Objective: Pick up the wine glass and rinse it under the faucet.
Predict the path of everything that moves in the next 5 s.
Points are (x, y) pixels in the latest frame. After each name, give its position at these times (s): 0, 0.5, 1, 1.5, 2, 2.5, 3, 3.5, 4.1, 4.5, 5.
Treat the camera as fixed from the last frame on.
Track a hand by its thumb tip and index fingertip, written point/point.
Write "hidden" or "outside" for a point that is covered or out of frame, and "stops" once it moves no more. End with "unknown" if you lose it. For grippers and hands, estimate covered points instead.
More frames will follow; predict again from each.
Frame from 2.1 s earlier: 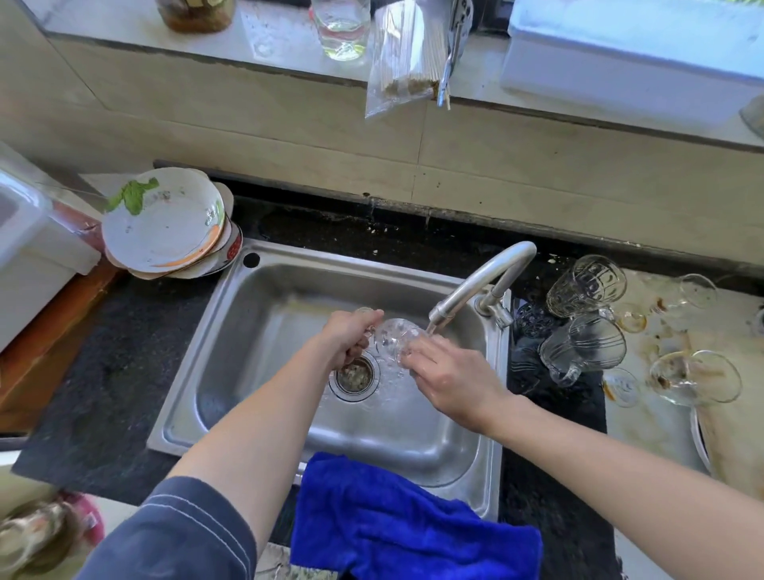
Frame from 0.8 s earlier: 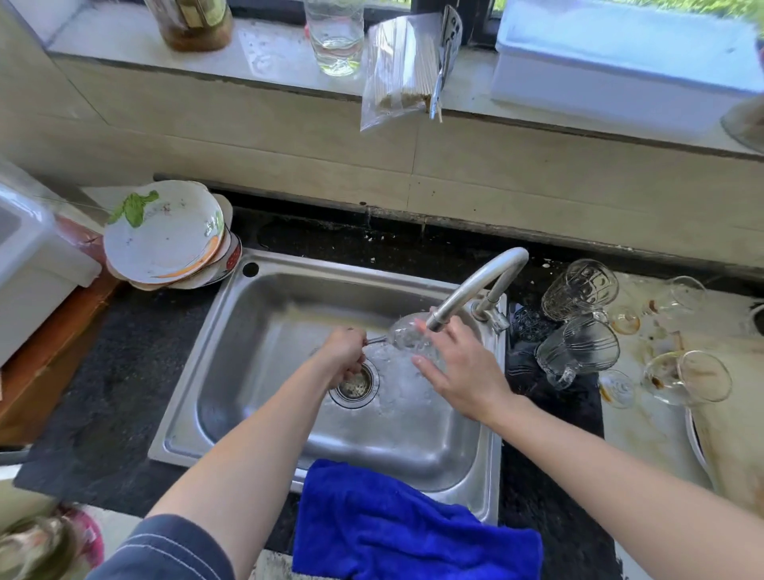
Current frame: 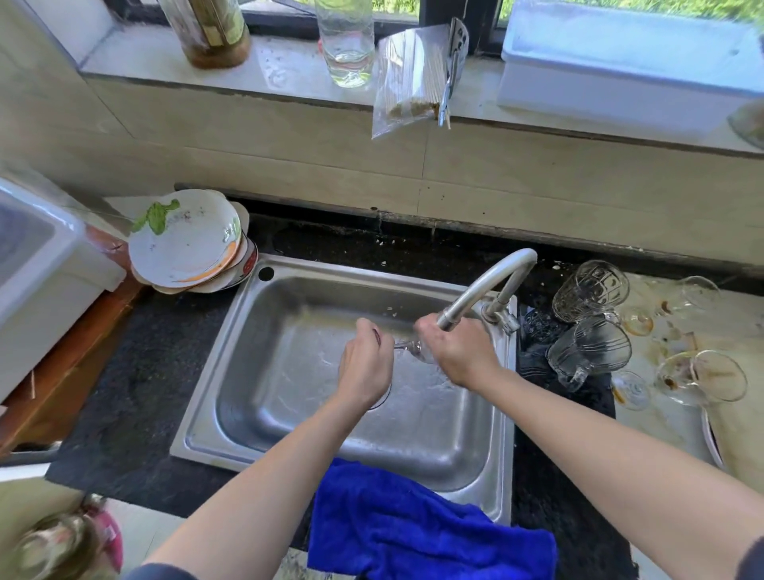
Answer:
clear stemmed wine glass: (412, 347) (404, 319) (418, 332) (415, 332) (416, 353) (419, 348) (474, 339) (451, 352) (471, 355) (457, 355) (424, 339)
left hand: (381, 332)/(378, 343) (365, 334)/(365, 344) (388, 343)/(374, 344) (377, 344)/(374, 355) (372, 340)/(375, 348) (385, 305)/(385, 316) (439, 327)/(443, 324) (418, 336)/(417, 329) (463, 337)/(466, 322) (429, 313)/(438, 309) (383, 308)/(389, 303)
right hand: (428, 319)/(431, 348) (424, 315)/(415, 313) (478, 296)/(439, 309) (481, 294)/(438, 298) (412, 333)/(409, 345) (423, 333)/(418, 343) (466, 359)/(477, 317) (448, 374)/(451, 333) (487, 349)/(473, 366) (455, 368)/(458, 364) (431, 357)/(433, 369)

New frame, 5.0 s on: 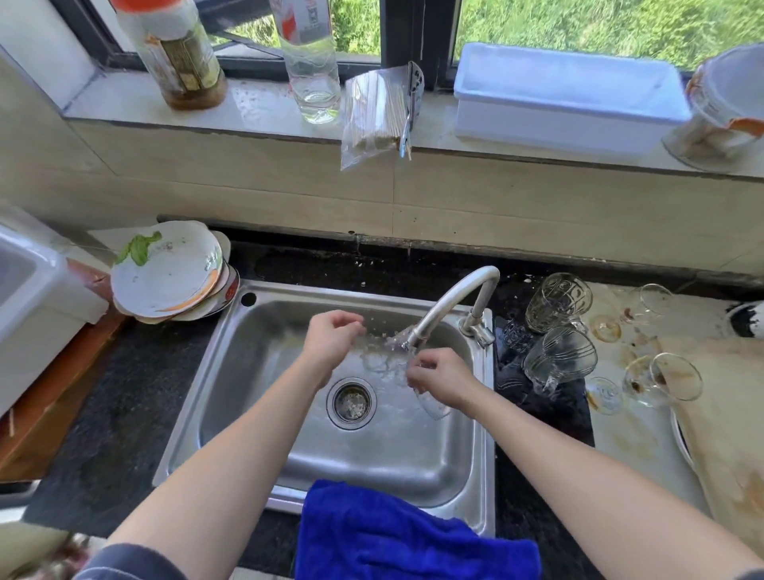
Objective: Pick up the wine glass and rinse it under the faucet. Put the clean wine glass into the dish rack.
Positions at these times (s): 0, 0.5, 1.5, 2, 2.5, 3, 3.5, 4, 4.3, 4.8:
clear stemmed wine glass: (400, 356) (386, 370) hidden hidden hidden hidden hidden hidden hidden hidden
left hand: (360, 327)/(365, 323) (350, 379)/(357, 384) outside unknown
right hand: (407, 373)/(410, 385) (384, 355)/(388, 371) outside unknown

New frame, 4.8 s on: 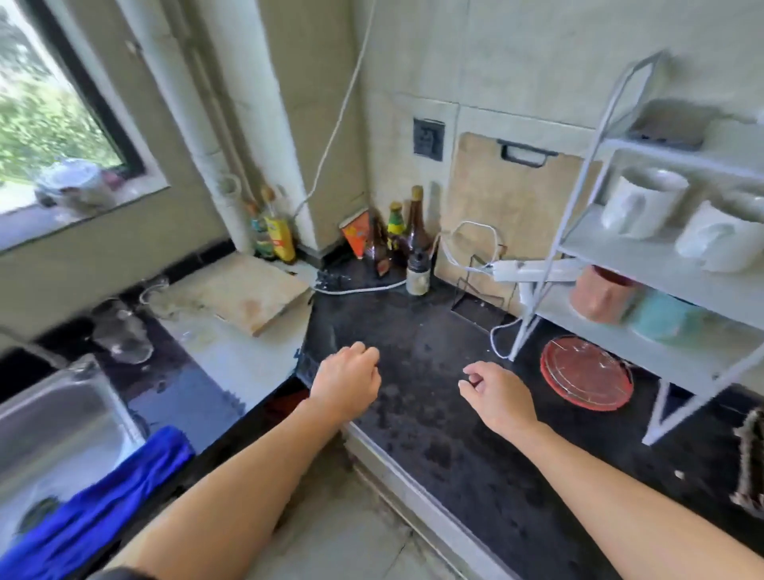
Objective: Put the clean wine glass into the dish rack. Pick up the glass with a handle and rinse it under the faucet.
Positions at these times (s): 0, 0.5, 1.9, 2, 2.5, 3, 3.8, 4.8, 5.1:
ribbed glass mug with handle: (127, 340) (127, 340) (28, 446) (15, 465) (39, 458) (7, 463) (21, 455) (27, 420) (9, 426)
left hand: (377, 361)/(375, 362) (172, 366)/(175, 371) outside outside outside outside outside/(1, 462) outside outside
right hand: (460, 383)/(462, 374) (247, 347)/(251, 342) (23, 416)/(9, 424) (4, 438)/outside outside outside outside outside outside

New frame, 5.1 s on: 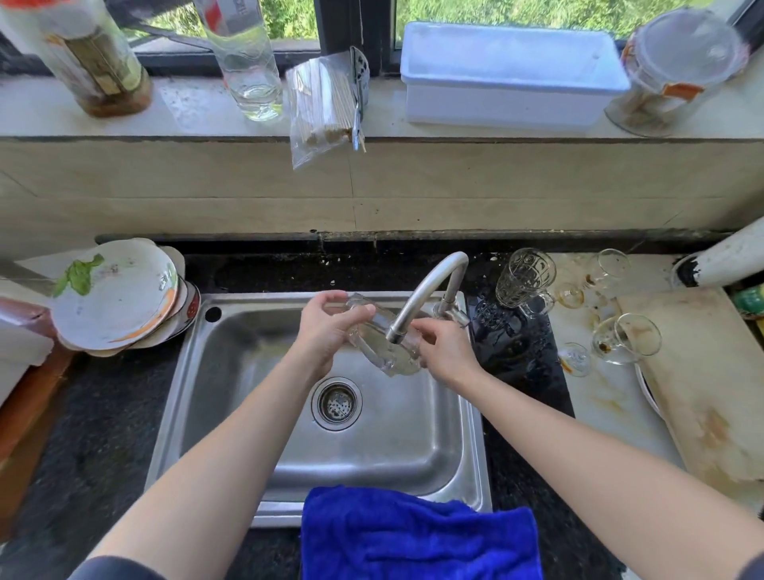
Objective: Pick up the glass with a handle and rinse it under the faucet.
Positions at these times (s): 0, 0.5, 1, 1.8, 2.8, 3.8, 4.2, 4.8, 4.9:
ribbed glass mug with handle: (382, 338) (374, 348) (380, 357) (374, 336) (358, 340) (373, 338) (370, 343) (361, 347) (362, 349)
left hand: (375, 311)/(352, 299) (356, 328)/(336, 313) (367, 318)/(368, 342) (363, 302)/(367, 314) (342, 304)/(351, 327) (353, 362)/(358, 347) (352, 331)/(362, 321) (342, 328)/(352, 340) (350, 329)/(360, 341)
right hand: (403, 331)/(399, 327) (388, 335)/(376, 342) (396, 330)/(382, 328) (394, 375)/(384, 352) (375, 364)/(364, 353) (368, 357)/(379, 359) (388, 363)/(368, 336) (393, 370)/(367, 353) (379, 368)/(371, 353)

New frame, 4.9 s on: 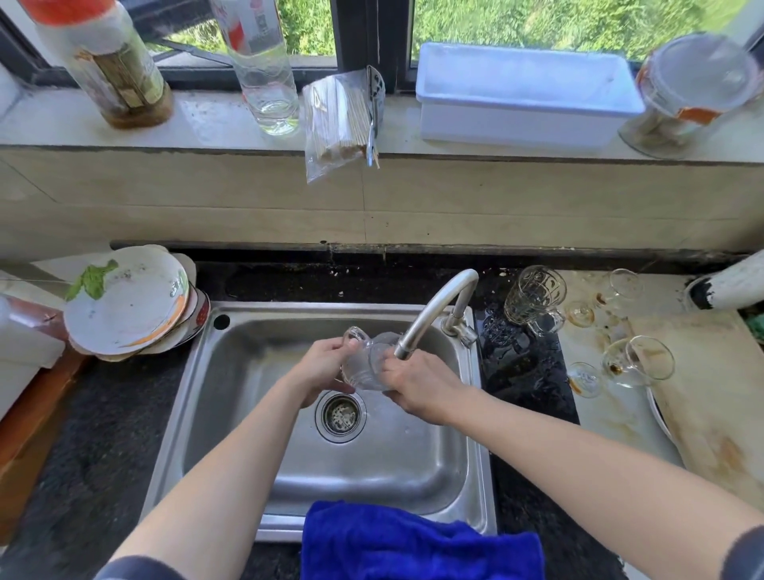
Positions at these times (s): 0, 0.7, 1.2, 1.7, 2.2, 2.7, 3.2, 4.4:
ribbed glass mug with handle: (369, 362) (363, 357) (359, 372) (363, 368) (364, 371) (390, 381) (401, 366) (385, 358)
left hand: (358, 342)/(367, 354) (360, 329)/(366, 342) (358, 354)/(365, 368) (346, 347)/(349, 369) (344, 366)/(363, 386) (389, 334)/(387, 331) (375, 325)/(382, 351) (367, 357)/(376, 364)
right hand: (386, 383)/(378, 367) (399, 388)/(372, 377) (380, 402)/(373, 395) (381, 387)/(368, 373) (384, 387)/(386, 375) (410, 359)/(413, 371) (414, 340)/(405, 360) (393, 350)/(402, 335)

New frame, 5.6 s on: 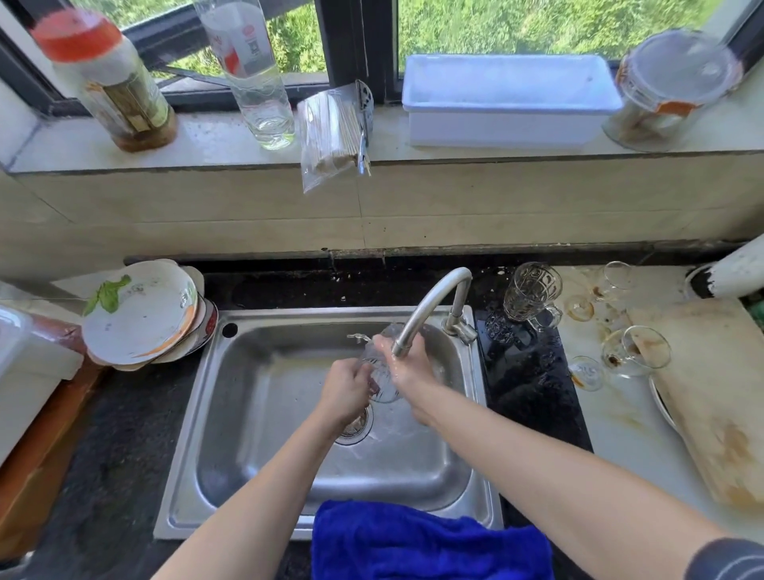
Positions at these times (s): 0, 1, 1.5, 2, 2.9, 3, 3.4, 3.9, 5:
ribbed glass mug with handle: (383, 365) (392, 380) (384, 385) (377, 372) (367, 378) (377, 383) (384, 381) (380, 370) (409, 366)
left hand: (366, 368)/(374, 387) (383, 373)/(379, 393) (356, 388)/(373, 398) (351, 379)/(368, 382) (355, 392)/(356, 404) (359, 393)/(364, 400) (349, 377)/(363, 389) (369, 350)/(375, 365) (390, 362)/(396, 361)
right hand: (370, 336)/(395, 336) (399, 332)/(394, 341) (384, 341)/(387, 351) (406, 362)/(402, 369) (398, 327)/(385, 344) (392, 332)/(383, 349) (386, 334)/(394, 336) (389, 337)/(378, 350) (425, 367)/(409, 392)

